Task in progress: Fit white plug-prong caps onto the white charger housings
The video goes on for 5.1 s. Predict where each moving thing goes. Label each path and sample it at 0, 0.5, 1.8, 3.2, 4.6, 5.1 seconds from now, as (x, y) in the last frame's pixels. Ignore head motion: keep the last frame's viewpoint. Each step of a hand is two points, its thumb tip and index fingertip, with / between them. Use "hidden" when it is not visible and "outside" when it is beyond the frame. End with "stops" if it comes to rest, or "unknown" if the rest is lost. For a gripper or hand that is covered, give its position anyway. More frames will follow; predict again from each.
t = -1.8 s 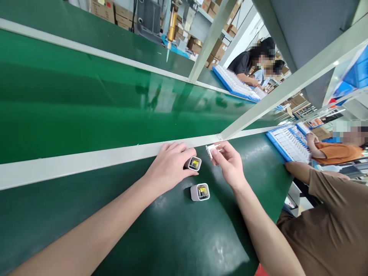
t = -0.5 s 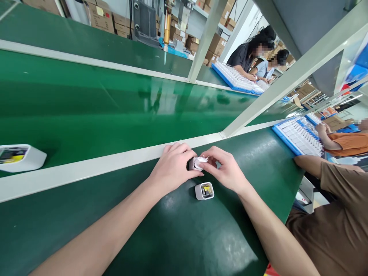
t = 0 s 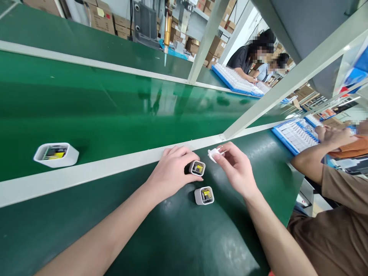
white plug-prong cap: (214, 155) (218, 152) (199, 166) (225, 162) (234, 145) (202, 167)
white charger housing: (56, 155) (56, 155) (56, 155) (56, 155) (196, 109) (187, 136)
left hand: (201, 178)/(198, 166) (199, 175)/(200, 164) (201, 173)/(197, 166) (203, 164)/(196, 157) (202, 122)/(202, 123) (177, 185)/(175, 176)
right hand: (212, 156)/(215, 157) (218, 152)/(220, 148) (201, 169)/(198, 171) (230, 163)/(228, 159) (235, 144)/(231, 144) (200, 167)/(199, 167)

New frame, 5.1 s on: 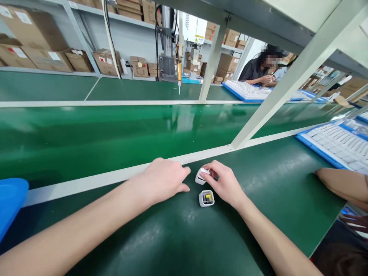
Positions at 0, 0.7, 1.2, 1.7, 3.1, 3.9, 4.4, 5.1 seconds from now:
white plug-prong cap: (204, 172) (204, 175) (207, 172) (220, 163) (215, 164) (203, 171) (204, 169) (205, 173)
white charger housing: (200, 178) (203, 179) (205, 178) (204, 178) (203, 178) (200, 178) (205, 178) (208, 179)
white charger housing: (194, 147) (178, 192) stops
left hand: (184, 187)/(182, 179) (201, 183)/(198, 179) (203, 184)/(199, 179) (202, 183)/(198, 179) (203, 181)/(201, 179) (205, 181)/(199, 178) (205, 183)/(200, 179) (208, 186)/(199, 179)
right hand: (202, 172)/(203, 172) (204, 177)/(202, 176) (209, 174)/(206, 171) (221, 158)/(220, 161) (217, 168)/(216, 160) (205, 177)/(202, 167) (207, 173)/(205, 168) (205, 177)/(206, 174)

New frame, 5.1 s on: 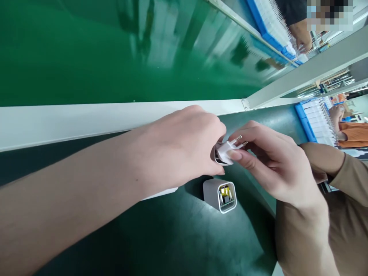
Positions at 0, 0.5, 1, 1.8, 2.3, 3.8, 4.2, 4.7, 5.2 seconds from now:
white plug-prong cap: (228, 150) (230, 148) (228, 151) (226, 150) (230, 151) (230, 148) (230, 149) (230, 151) (238, 144)
left hand: (217, 167)/(203, 155) (217, 162)/(200, 155) (214, 166)/(201, 157) (216, 161)/(206, 156) (212, 162)/(206, 157) (220, 163)/(203, 153) (219, 164)/(199, 151) (224, 166)/(198, 147) (222, 163)/(208, 154)
right hand: (229, 159)/(228, 152) (237, 150)/(236, 151) (237, 149)/(235, 154) (236, 154)/(227, 153) (241, 152)/(232, 149) (233, 146)/(234, 157) (236, 146)/(236, 158) (237, 149)/(239, 158) (252, 143)/(247, 150)

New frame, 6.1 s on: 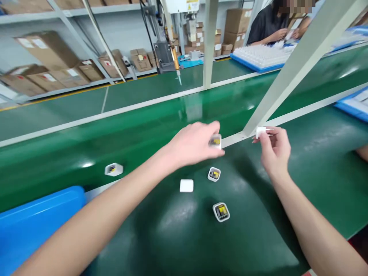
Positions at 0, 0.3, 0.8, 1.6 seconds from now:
white plug-prong cap: (261, 133) (239, 201) (202, 248) (201, 252)
white charger housing: (216, 142) (198, 226) (204, 235) (200, 252)
left hand: (222, 155)/(216, 146) (208, 245)/(196, 225) (206, 248)/(200, 239) (206, 245)/(202, 243)
right hand: (261, 134)/(261, 133) (246, 208)/(246, 205) (206, 250)/(204, 248) (208, 252)/(199, 252)

